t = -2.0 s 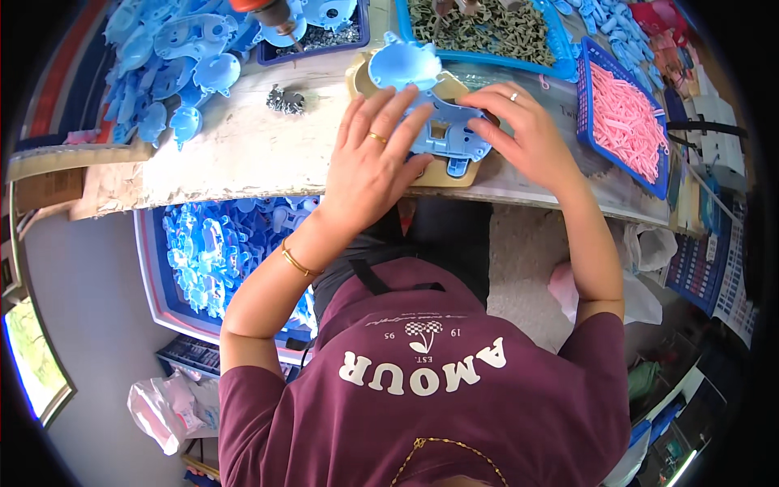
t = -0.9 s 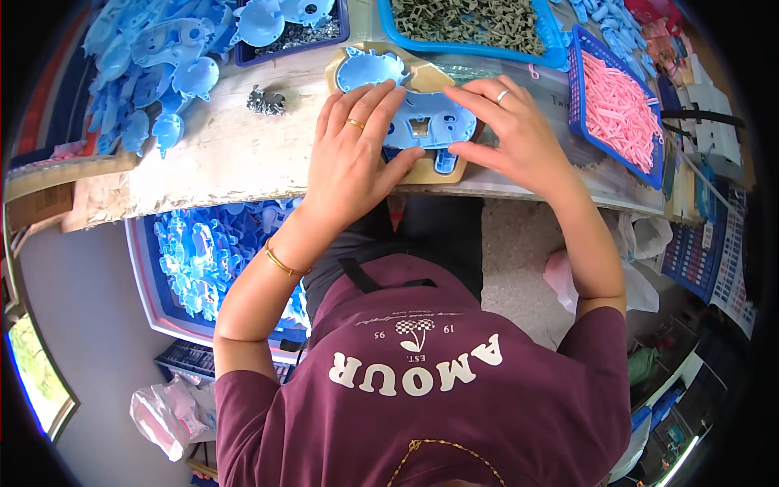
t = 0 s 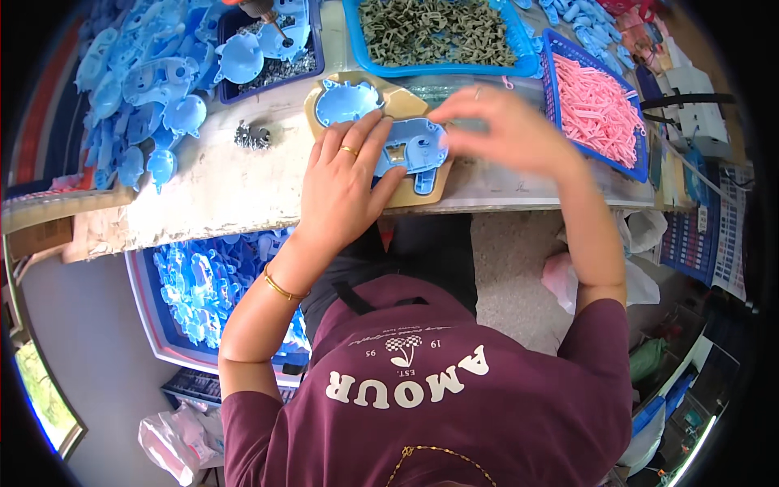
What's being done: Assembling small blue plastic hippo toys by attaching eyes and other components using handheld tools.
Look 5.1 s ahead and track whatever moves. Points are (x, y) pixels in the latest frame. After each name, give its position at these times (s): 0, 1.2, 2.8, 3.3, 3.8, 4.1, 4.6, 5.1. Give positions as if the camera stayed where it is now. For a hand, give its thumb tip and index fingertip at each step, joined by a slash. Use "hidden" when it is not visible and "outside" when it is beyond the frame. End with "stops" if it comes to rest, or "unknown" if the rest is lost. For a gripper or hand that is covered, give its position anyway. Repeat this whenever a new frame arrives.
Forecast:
pink plastic link: hidden hidden (442, 122) (422, 139) (410, 145) (395, 147) stops
small grey-green plastic peg: hidden (460, 62) (406, 129) (399, 150) (389, 152) (373, 155) stops
left hand: (399, 171)/(384, 117) (424, 125)/(416, 84) (394, 119)/(397, 125) (384, 121)/(391, 130) (357, 116)/(362, 117) (331, 125)/(331, 113) (352, 147)/(352, 135) (383, 187)/(375, 158)
right hand: (450, 131)/(439, 98) (461, 54)/(443, 48) (456, 115)/(472, 107) (443, 133)/(448, 119) (409, 156)/(407, 142) (391, 154)/(394, 142) (388, 153)/(393, 141) (419, 148)/(422, 139)

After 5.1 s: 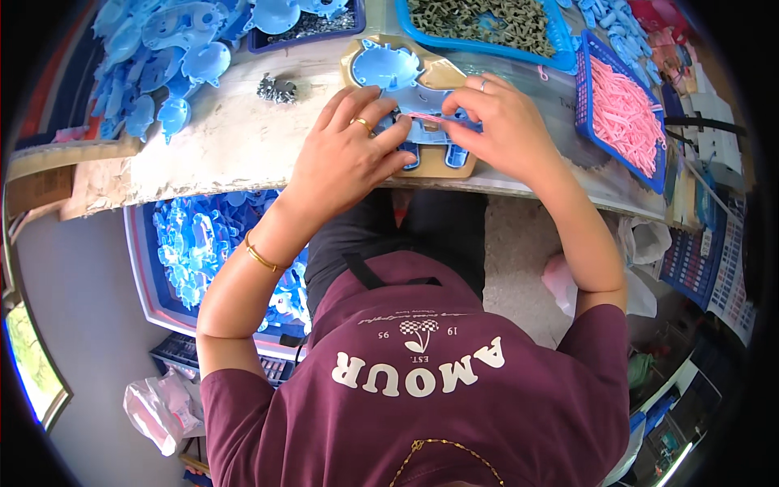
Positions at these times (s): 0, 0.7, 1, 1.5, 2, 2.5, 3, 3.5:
orange electric screwdriver: outside outside outside outside outside (446, 9) (465, 20) (501, 23)
left hand: (408, 155)/(403, 125) (407, 155)/(402, 126) (340, 91)/(336, 78) (349, 20)/(330, 16) (319, 25)/(314, 22) (422, 105)/(409, 94) (449, 121)/(431, 111) (447, 142)/(448, 110)
right hand: (448, 121)/(452, 113) (382, 74)/(380, 40) unknown

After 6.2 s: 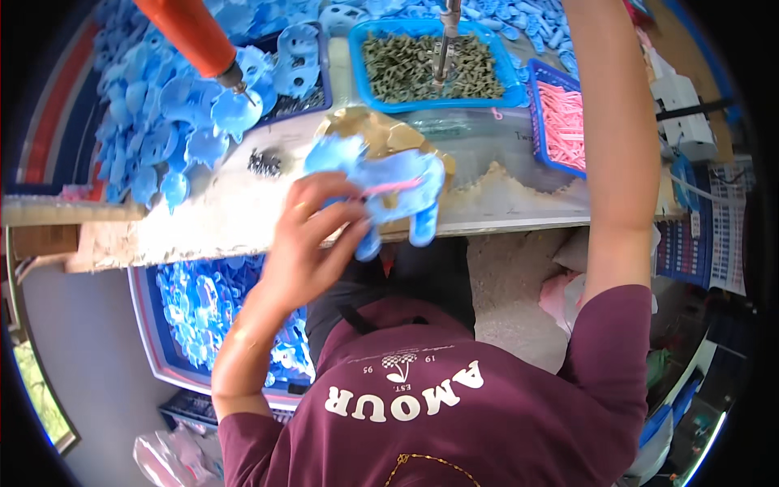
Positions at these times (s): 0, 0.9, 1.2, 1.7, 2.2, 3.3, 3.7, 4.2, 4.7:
blue toy leg: hidden hidden (530, 40) (467, 154) (438, 158) (426, 185) (385, 193) (379, 203) (379, 203)
blue toy leg: hidden hidden hidden hidden hidden hidden (514, 33) (431, 193) (431, 195)
left hand: (355, 233)/(356, 220) (286, 245)/(285, 212) (411, 218)/(426, 191) (434, 175)/(461, 137) (408, 208)/(439, 178) (395, 233)/(420, 203) (385, 225)/(391, 199) (322, 180)/(318, 153) (220, 144)/(217, 133)

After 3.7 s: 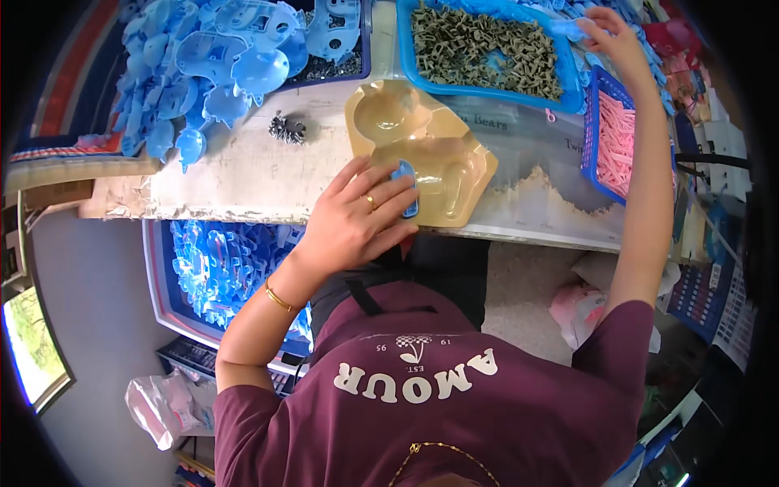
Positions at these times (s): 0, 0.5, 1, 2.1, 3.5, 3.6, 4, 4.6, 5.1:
blue hippo body shell: hidden hidden hidden (375, 165) (415, 190) (407, 187) (415, 185) (415, 146) (431, 155)
blue toy leg: (567, 28) (459, 188) (460, 190) hidden hidden hidden hidden (450, 205) (450, 205)
left hand: (402, 217)/(412, 190) (338, 161)/(336, 133) (232, 113)/(228, 103) (336, 209)/(304, 144) (407, 218)/(364, 138) (399, 213)/(358, 136) (392, 192)/(364, 135) (323, 124)/(305, 85) (443, 202)/(439, 137)
right hand: (579, 24)/(577, 20) (458, 181)/(451, 156) (447, 176)/(443, 164) (422, 220)/(385, 215) (546, 228)/(547, 227) (568, 258)/(569, 260) (527, 291)/(530, 280) (459, 186)/(434, 126) (469, 189)/(463, 135)

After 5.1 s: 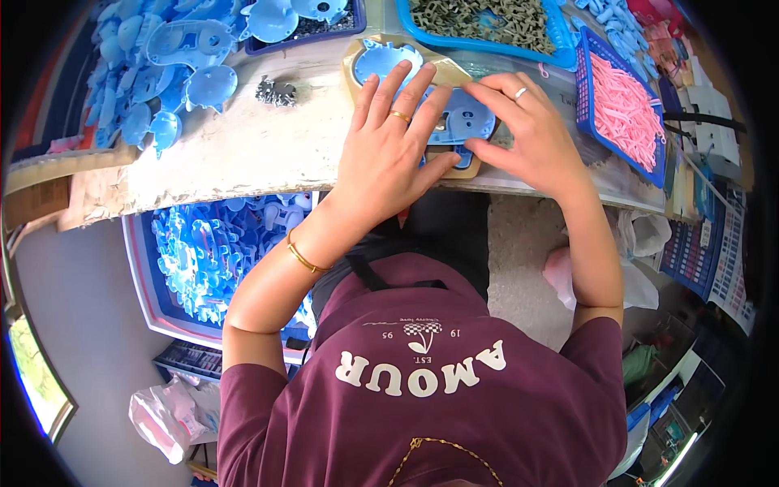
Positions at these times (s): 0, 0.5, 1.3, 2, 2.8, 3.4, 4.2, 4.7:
pink plastic link: hidden hidden hidden hidden (462, 92) (449, 113) (413, 119) (427, 113)
small grey-green plastic peg: hidden hidden (490, 20) (425, 74) (433, 86) (433, 115) (406, 119) hidden
left hand: (451, 155)/(447, 87) (442, 159)/(431, 109) (452, 139)/(445, 91) (408, 64)/(421, 61) (424, 69)/(425, 81) (427, 93)/(428, 103) (399, 125)/(394, 108) (411, 153)/(408, 127)
right hand: (476, 142)/(468, 87) (477, 118)/(469, 80) (492, 11)/(489, 11) (617, 85)/(613, 71) (479, 100)/(462, 75) (455, 125)/(446, 107) (420, 121)/(423, 113) (452, 121)/(461, 117)

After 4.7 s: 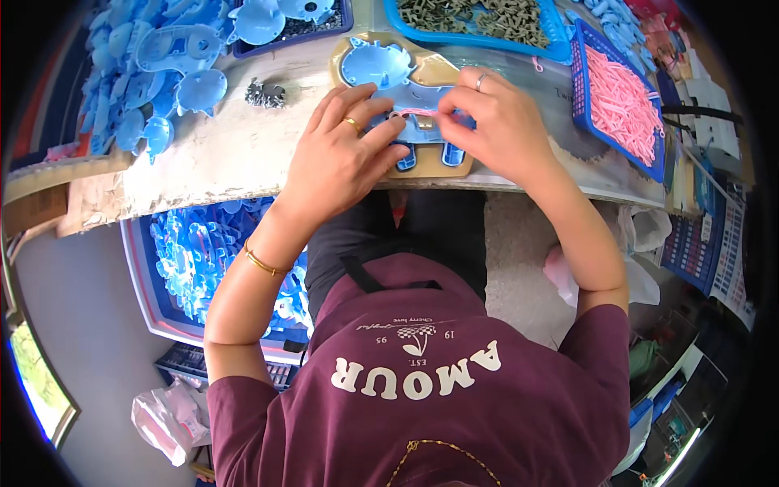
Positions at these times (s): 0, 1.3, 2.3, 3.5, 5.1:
orange electric screwdriver: hidden outside outside (509, 24) hidden
left hand: (401, 152)/(399, 126) (320, 28)/(300, 24) (371, 72)/(360, 62) (441, 147)/(444, 115) (407, 158)/(417, 127)

